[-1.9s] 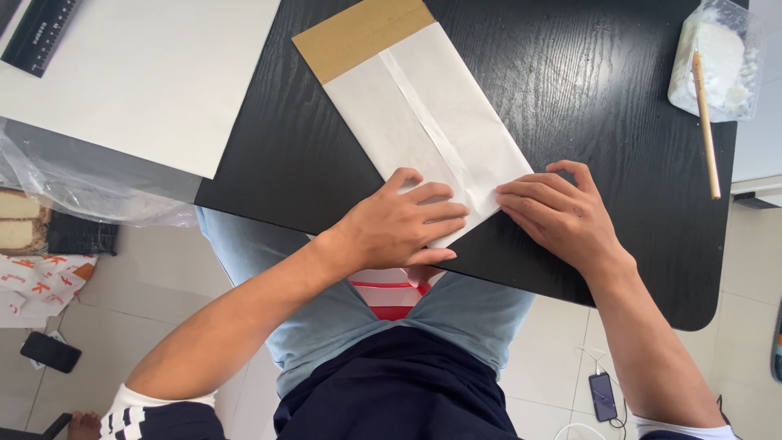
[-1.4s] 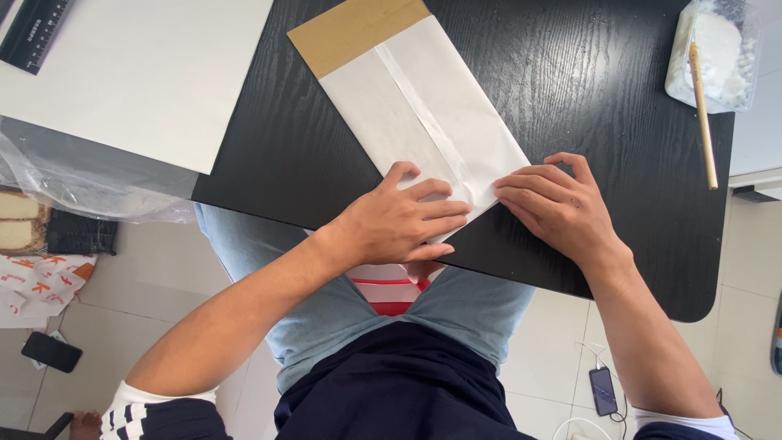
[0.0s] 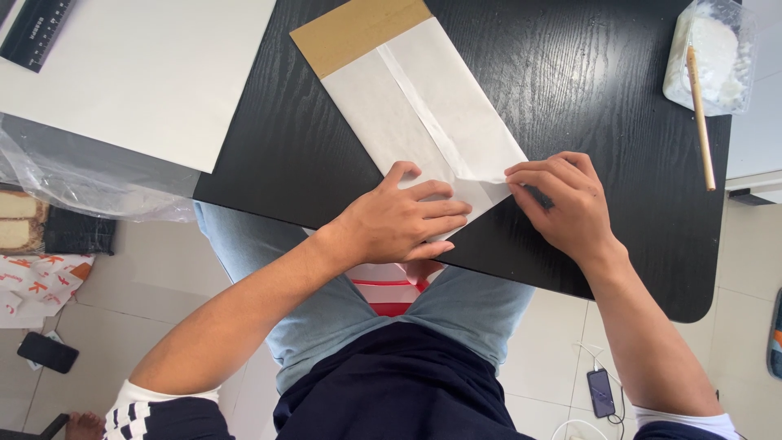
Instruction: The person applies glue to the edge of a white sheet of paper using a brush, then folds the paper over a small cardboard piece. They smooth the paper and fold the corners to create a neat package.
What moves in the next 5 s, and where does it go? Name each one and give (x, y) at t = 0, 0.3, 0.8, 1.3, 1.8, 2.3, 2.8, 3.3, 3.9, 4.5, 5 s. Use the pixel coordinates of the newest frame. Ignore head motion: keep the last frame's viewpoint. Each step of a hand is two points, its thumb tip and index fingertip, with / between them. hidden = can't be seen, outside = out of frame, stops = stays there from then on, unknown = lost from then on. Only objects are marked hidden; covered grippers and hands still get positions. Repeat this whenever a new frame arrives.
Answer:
folded white paper sheet: (425, 122) (427, 124) (445, 121) (471, 115) (488, 108) (478, 122) (479, 123) (480, 120) (484, 98) (480, 93) (458, 107)
brown cardboard piece: (360, 31) (360, 31) (360, 31) (360, 31) (360, 31) (360, 31) (360, 31) (360, 31) (379, 29) (365, 29) (346, 13)
left hand: (451, 246)/(466, 218) (451, 246)/(465, 220) (451, 241)/(457, 222) (450, 240)/(458, 223) (379, 172)/(382, 158) (372, 172)/(378, 153) (371, 166)/(380, 144) (366, 164)/(368, 151) (397, 163)/(395, 155) (401, 160)/(399, 152) (426, 136)/(435, 125)
right hand: (510, 184)/(510, 180) (538, 151)/(540, 155) (577, 106)/(576, 111) (595, 120)/(595, 126) (607, 114)/(605, 111) (576, 55)/(564, 64) (551, 27)/(538, 41) (549, 26)/(539, 39) outside/(545, 14) outside/(536, 2) (482, 39)/(485, 47)

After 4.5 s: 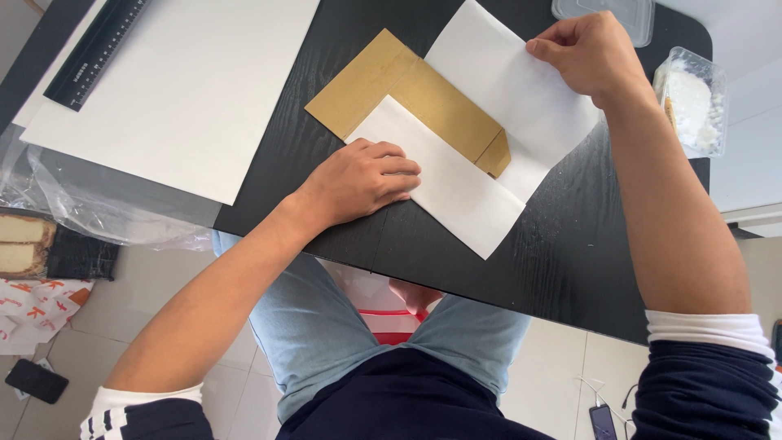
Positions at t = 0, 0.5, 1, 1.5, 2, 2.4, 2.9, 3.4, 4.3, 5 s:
folded white paper sheet: (483, 134) (462, 146) (463, 118) (466, 118) (465, 118) (465, 118) (465, 118) (465, 117) (476, 117) (480, 125)
brown cardboard piece: (396, 90) (381, 72) (379, 67) (385, 64) (385, 65) (387, 65) (387, 65) (386, 64) (391, 63) (407, 47)
left hand: (410, 192)/(408, 185) (433, 171)/(441, 162) (440, 169)/(453, 153) (446, 164)/(465, 146) (447, 163)/(465, 146) (447, 162)/(462, 147) (448, 163)/(466, 146) (449, 163)/(467, 145) (453, 163)/(462, 147) (427, 119)/(391, 65)
right hand: (534, 45)/(531, 58) (484, 88)/(486, 95) (471, 104)/(481, 120) (472, 108)/(484, 122) (475, 107)/(483, 128) (485, 93)/(491, 114) (475, 107)/(483, 129) (484, 108)/(484, 133) (463, 166)/(493, 131) (496, 209)/(532, 173)

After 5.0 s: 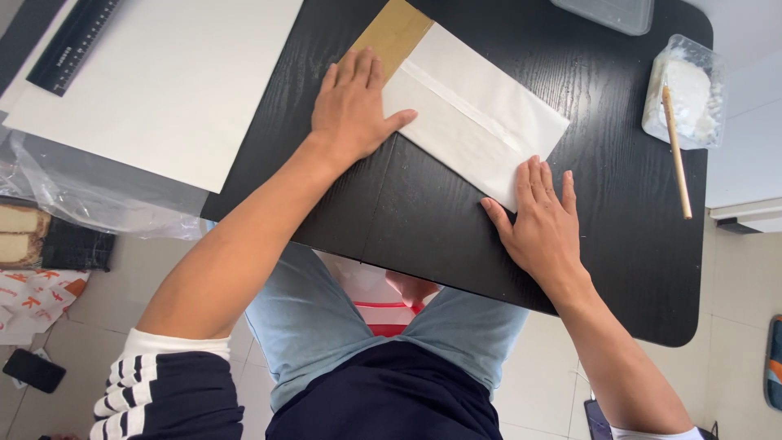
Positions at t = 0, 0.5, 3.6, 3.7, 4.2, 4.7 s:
folded white paper sheet: (469, 116) (439, 135) (404, 159) (406, 157) (417, 154) (415, 146)
left hand: (415, 110)/(379, 54) (361, 80)/(361, 66) (359, 61)/(371, 54) (358, 60)/(371, 52) (373, 58)/(374, 48) (373, 56)/(374, 46)
right hand: (485, 203)/(522, 166) (484, 205)/(480, 180) outside outside (418, 79)/(422, 33) (439, 154)/(467, 103)

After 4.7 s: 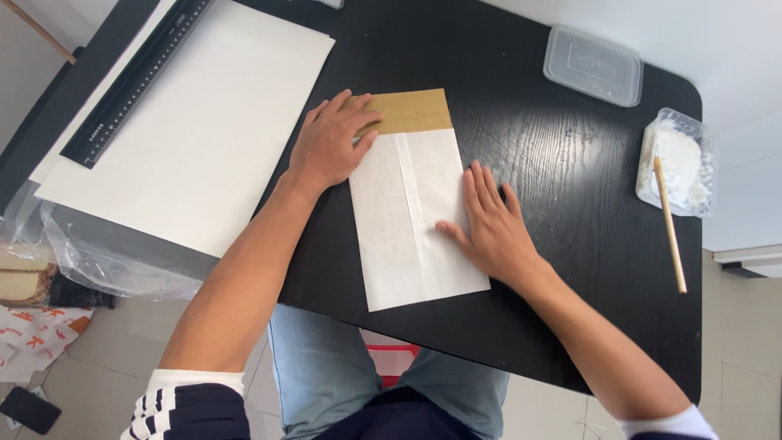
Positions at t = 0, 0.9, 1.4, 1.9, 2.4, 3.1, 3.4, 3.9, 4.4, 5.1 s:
folded white paper sheet: (415, 215) (420, 237) (420, 223) (421, 207) (424, 203) (422, 205) (422, 205) (421, 199) (425, 199) (426, 204)
brown cardboard piece: (409, 111) (412, 130) (395, 120) (390, 108) (394, 105) (389, 108) stops
left hand: (376, 133)/(378, 121) (383, 149)/(387, 135) (356, 293)/(370, 253) (383, 259)/(395, 234) (421, 179)/(430, 154) (417, 181)/(426, 155) (411, 175)/(415, 159) (388, 155)/(381, 131) (394, 155)/(380, 130) (393, 159)/(380, 130)
right hand: (438, 226)/(466, 176) (430, 210)/(419, 167) (407, 186)/(401, 151) (415, 169)/(414, 130) (439, 220)/(457, 173) (478, 317)/(501, 261) (495, 282)/(504, 236) (366, 237)/(373, 185) (357, 320)/(373, 243) (428, 298)/(430, 256)

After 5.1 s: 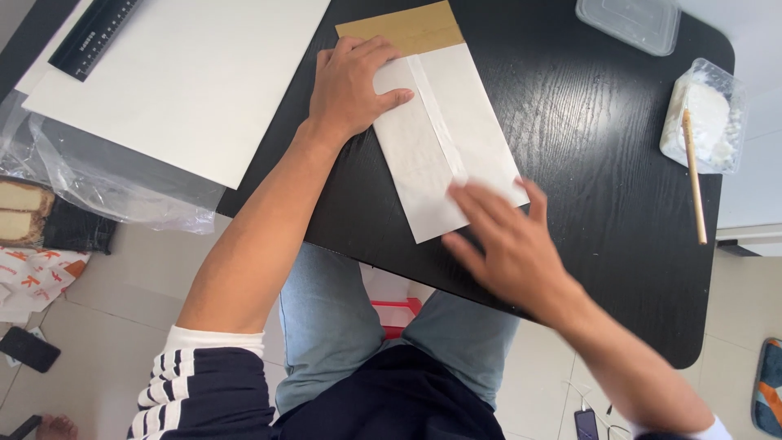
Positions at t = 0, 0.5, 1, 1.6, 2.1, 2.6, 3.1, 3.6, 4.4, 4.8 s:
folded white paper sheet: (445, 141) (438, 157) (432, 163) (417, 177) (420, 171) (417, 181) (409, 184) (406, 182) (413, 176) (447, 143)
brown cardboard piece: (408, 29) (417, 37) (428, 47) (430, 58) (440, 61) (441, 62) (443, 66) (432, 61) (438, 61) (422, 34)
left hand: (411, 93)/(398, 59) (412, 104)/(407, 61) (418, 106)/(410, 72) (403, 102)/(418, 81) (403, 101)/(417, 86) (402, 102)/(416, 84) (403, 102)/(420, 83) (400, 100)/(418, 81) (401, 94)/(416, 81) (406, 80)/(406, 61)
right hand: (443, 236)/(448, 192) (425, 103)/(418, 69) (420, 186)/(414, 102) (422, 146)/(425, 79) (407, 248)/(386, 179) (438, 191)/(419, 136) (436, 181)/(416, 135) (436, 140)/(432, 96) (423, 184)/(411, 125) (403, 237)/(397, 164)

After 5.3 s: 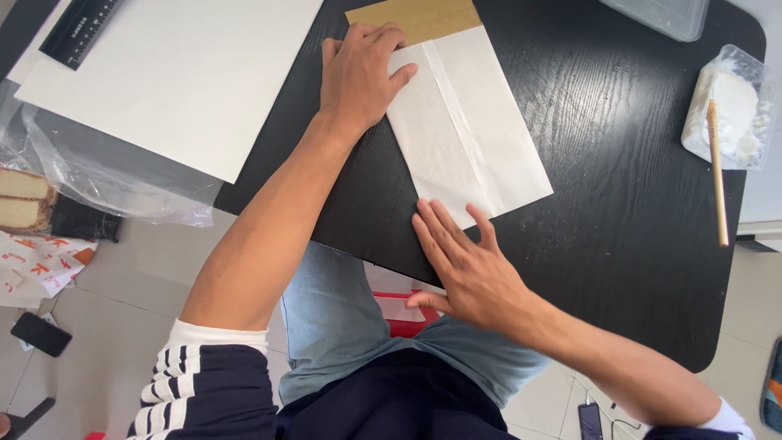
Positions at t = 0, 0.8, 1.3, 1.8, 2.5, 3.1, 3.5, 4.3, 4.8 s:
folded white paper sheet: (462, 128) (463, 127) (465, 126) (466, 128) (465, 124) (458, 120) (445, 109) stops
brown cardboard piece: (422, 17) (420, 21) (415, 22) (413, 20) (404, 17) (404, 20) (400, 14) stops
left hand: (413, 68)/(402, 51) (410, 68)/(398, 49) (409, 69)/(396, 51) (408, 70)/(399, 53) (436, 111)/(447, 102) (441, 141)/(443, 150) (399, 149)/(407, 164) (473, 112)/(493, 127) (377, 149)/(409, 160)
right hand: (404, 307)/(414, 218) (482, 198)/(522, 141) (489, 270)/(504, 229) (448, 275)/(464, 219) (445, 260)/(455, 207) (441, 255)/(456, 211) (433, 237)/(452, 191) (431, 244)/(459, 214) (432, 239)/(454, 207)

